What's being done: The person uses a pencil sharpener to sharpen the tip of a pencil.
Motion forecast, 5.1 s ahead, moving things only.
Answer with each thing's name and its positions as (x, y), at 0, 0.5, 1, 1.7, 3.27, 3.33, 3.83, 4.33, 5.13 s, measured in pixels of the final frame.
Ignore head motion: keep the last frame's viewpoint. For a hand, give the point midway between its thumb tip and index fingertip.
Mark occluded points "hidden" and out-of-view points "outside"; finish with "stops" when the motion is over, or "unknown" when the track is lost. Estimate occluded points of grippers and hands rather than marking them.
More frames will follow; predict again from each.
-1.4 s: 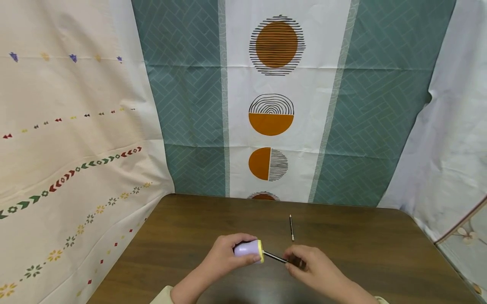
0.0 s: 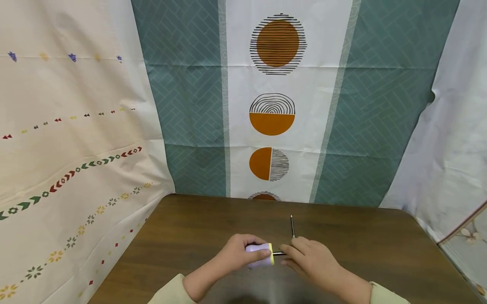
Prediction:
lilac pencil sharpener with yellow cap: (260, 255) (266, 258) (266, 251) (275, 259) (267, 252) (268, 256) (274, 254) (268, 252) (279, 261)
black pencil: (282, 253) (287, 260) (291, 259) (296, 258) (288, 248) (289, 251) (295, 255) (289, 251) (297, 258)
left hand: (268, 253) (276, 262) (275, 254) (285, 264) (277, 249) (277, 251) (284, 260) (278, 257) (287, 263)

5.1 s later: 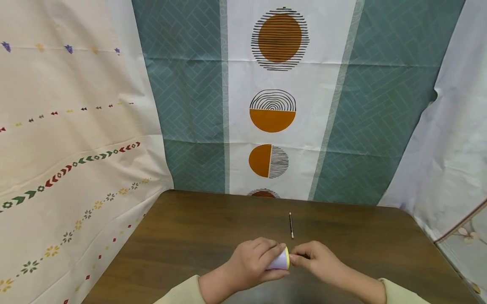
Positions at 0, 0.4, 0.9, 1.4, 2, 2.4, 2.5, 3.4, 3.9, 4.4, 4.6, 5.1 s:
lilac pencil sharpener with yellow cap: (278, 259) (267, 254) (273, 250) (266, 248) (268, 249) (267, 249) (264, 252) (268, 255) (270, 256) (267, 259) (270, 265) (273, 257)
black pencil: (296, 257) (289, 249) (293, 251) (288, 248) (289, 251) (286, 251) (285, 250) (286, 252) (291, 259) (287, 256) (290, 258) (293, 256)
left hand: (286, 261) (277, 250) (283, 255) (276, 251) (278, 254) (277, 255) (274, 252) unknown
right hand: (287, 266) (282, 253) (285, 256) (279, 252) (279, 257) unknown

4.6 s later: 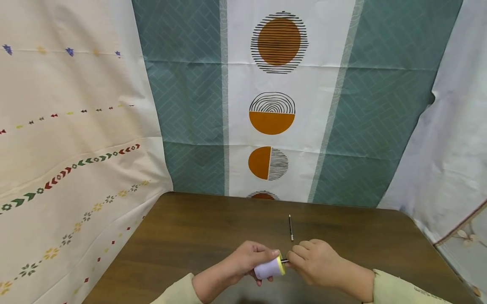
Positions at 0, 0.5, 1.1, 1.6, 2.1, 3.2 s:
lilac pencil sharpener with yellow cap: (269, 267) (272, 259) (268, 260) (272, 256) (267, 258) (265, 256)

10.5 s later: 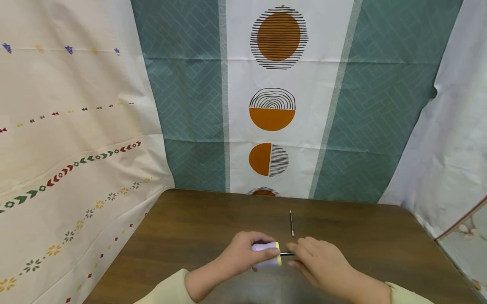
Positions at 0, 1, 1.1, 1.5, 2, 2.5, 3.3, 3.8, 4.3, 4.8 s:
lilac pencil sharpener with yellow cap: (266, 254) (264, 253) (264, 254) (269, 251) (269, 253) (271, 258) (273, 264) (269, 256) (264, 253) (262, 253)
black pencil: (288, 253) (286, 248) (286, 249) (290, 253) (291, 257) (292, 260) (293, 267) (294, 261) stops
left hand: (279, 254) (277, 250) (276, 250) (281, 255) (281, 259) (282, 259) (282, 268) (278, 260) (273, 256) (272, 255)

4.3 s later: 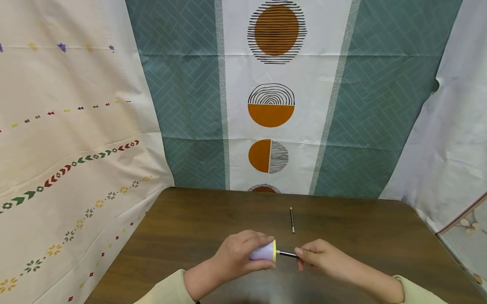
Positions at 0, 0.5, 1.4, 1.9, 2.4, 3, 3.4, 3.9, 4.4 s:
lilac pencil sharpener with yellow cap: (263, 252) (261, 251) (267, 254) (276, 261) (264, 248) (269, 250) (266, 248) (274, 253) (268, 250)
black pencil: (294, 255) (294, 256) (294, 256) (297, 262) (286, 248) (290, 252) (289, 244) (293, 254) (290, 244)
left hand: (273, 254) (271, 254) (278, 258) (286, 266) (276, 248) (280, 255) (278, 246) (284, 256) (278, 243)
right hand: (296, 261) (297, 262) (285, 262) (291, 268) (285, 252) (287, 261) (285, 247) (289, 263) (287, 246)

